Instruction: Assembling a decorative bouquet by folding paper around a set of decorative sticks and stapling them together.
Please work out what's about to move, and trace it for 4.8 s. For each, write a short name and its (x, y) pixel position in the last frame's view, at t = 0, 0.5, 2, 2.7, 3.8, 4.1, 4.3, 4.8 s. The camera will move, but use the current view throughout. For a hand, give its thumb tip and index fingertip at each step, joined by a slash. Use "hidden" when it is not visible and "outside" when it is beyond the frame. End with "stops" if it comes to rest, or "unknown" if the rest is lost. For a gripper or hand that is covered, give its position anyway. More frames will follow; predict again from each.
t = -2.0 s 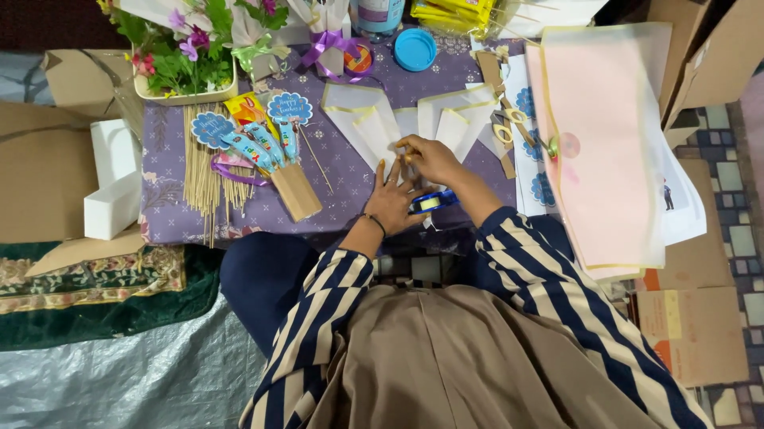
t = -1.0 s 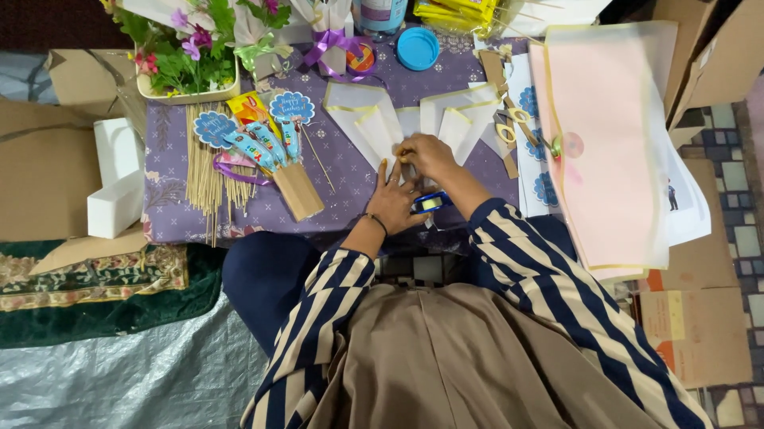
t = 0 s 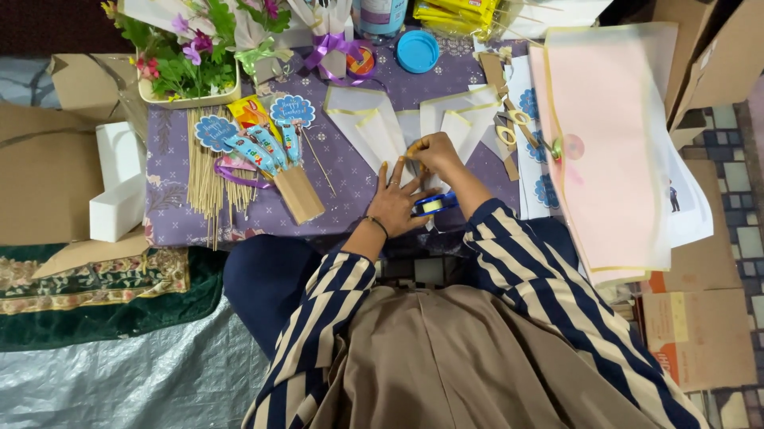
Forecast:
right hand: (412, 155)/(413, 153) (411, 155)/(412, 152) (453, 201)/(449, 195) (462, 198)/(455, 187) (468, 192)/(459, 184) (465, 197)/(455, 189) (468, 189)/(458, 190) (456, 211)/(436, 169)

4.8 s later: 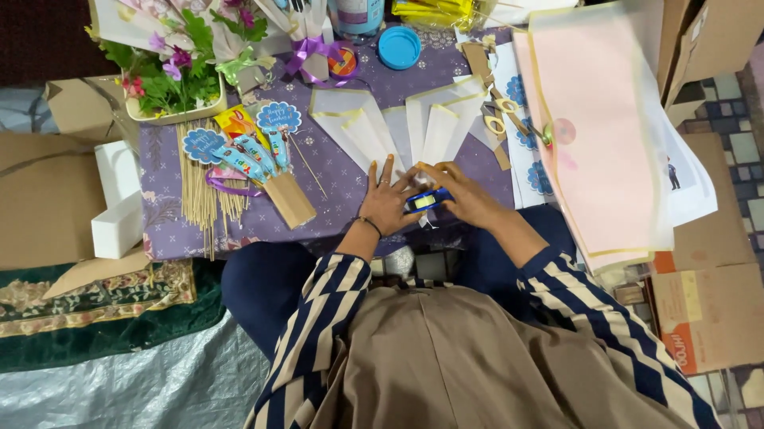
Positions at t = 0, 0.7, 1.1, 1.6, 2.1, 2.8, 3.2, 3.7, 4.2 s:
blue tape dispenser: (427, 200) (496, 161) stops
right hand: (447, 206)/(422, 165) (504, 169)/(533, 112) (416, 151)/(411, 123) (415, 153)/(406, 125) (414, 153)/(415, 120) (411, 151)/(431, 131) (411, 149)/(429, 134) (424, 190)/(423, 184) (426, 227)/(418, 215)

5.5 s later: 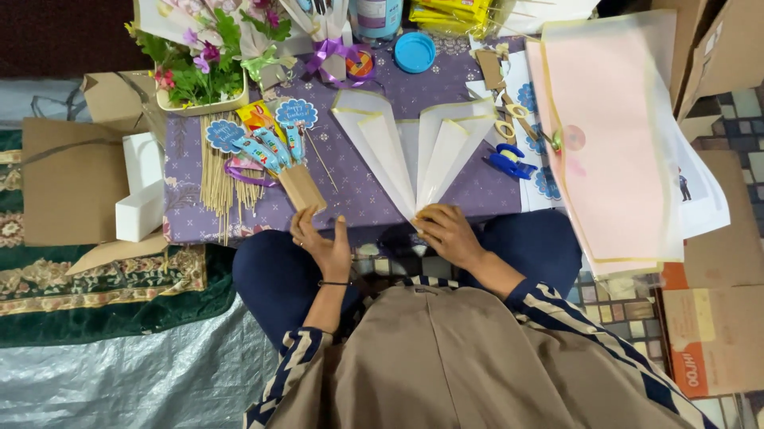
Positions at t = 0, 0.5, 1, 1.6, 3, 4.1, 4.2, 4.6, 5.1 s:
folded white gold-edged wrapping paper: (412, 150) (407, 154) (410, 153) (433, 149) (418, 157) (419, 168) (420, 169) (417, 167) (421, 139)
snack bouquet with blue tags and cardboard base: (277, 158) (276, 160) (282, 157) (392, 159) (416, 174) (421, 187) (422, 188) (418, 185) (423, 173)
left hand: (346, 219)/(319, 207) (330, 218)/(286, 203) (316, 195)/(301, 194) (407, 224)/(393, 199) (420, 225)/(406, 220) (411, 224)/(418, 215) (416, 225)/(417, 216) (422, 231)/(413, 214) (420, 235)/(403, 192)
right hand: (419, 232)/(414, 222) (411, 223)/(403, 210) (379, 207)/(370, 193) (413, 217)/(422, 184) (431, 224)/(433, 211) (430, 238)/(438, 217) (432, 238)/(440, 218) (428, 236)/(462, 208) (430, 236)/(451, 187)

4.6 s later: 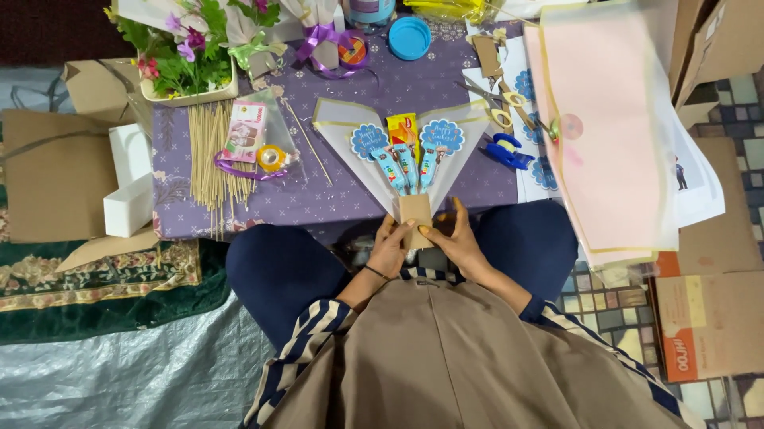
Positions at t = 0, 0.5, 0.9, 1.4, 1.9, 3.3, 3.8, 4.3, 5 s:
folded white gold-edged wrapping paper: (407, 155) (411, 126) (414, 124) (420, 112) (411, 111) (403, 116) (390, 113) (392, 114) (386, 117)
left hand: (413, 221)/(403, 204) (410, 226)/(393, 181) (411, 234)/(397, 186) (411, 233)/(393, 174) (405, 226)/(393, 184) (409, 232)/(395, 189) (407, 228)/(390, 184) (378, 190)/(376, 169) (394, 218)/(379, 175)
right hand: (419, 226)/(454, 198) (421, 227)/(442, 176) (425, 234)/(444, 181) (421, 225)/(445, 176) (421, 224)/(441, 177) (410, 230)/(431, 177) (407, 221)/(421, 191) (408, 231)/(416, 202) (406, 236)/(416, 209)

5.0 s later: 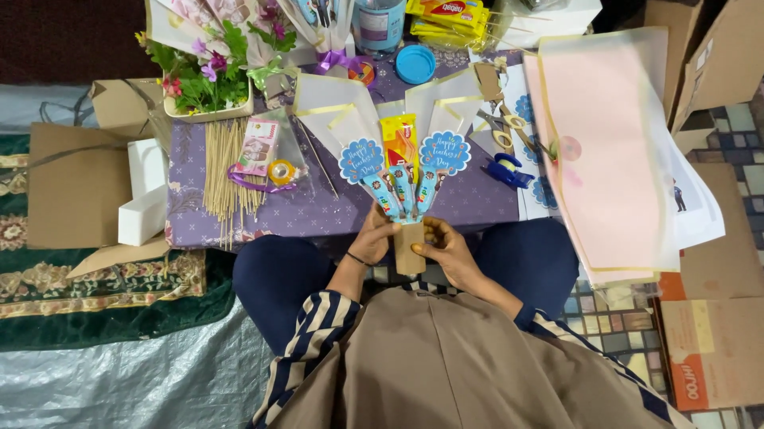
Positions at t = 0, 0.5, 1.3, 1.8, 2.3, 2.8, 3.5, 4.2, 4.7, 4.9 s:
folded white gold-edged wrapping paper: (396, 136) (403, 140) (420, 139) (421, 139) (421, 137) (417, 145) (424, 126) (423, 132) (414, 139) (415, 138)
snack bouquet with blue tags and cardboard base: (405, 192) (409, 198) (418, 202) (417, 202) (417, 199) (409, 188) (418, 194) (418, 201) (410, 199) (408, 199)
left hand: (401, 231)/(388, 190) (415, 247)/(396, 194) (419, 251)/(387, 190) (418, 249)/(388, 191) (420, 244)/(389, 186) (406, 221)/(388, 182) (420, 240)/(391, 185) (419, 249)/(390, 187) stops
right hand: (413, 249)/(423, 223) (442, 229)/(448, 196) (444, 216)/(468, 177) (443, 216)/(463, 184) (440, 207)/(460, 178) (438, 184)/(447, 166) (433, 220)/(457, 177) (428, 229)/(451, 187) (438, 202)/(441, 181) (469, 186)/(443, 181)

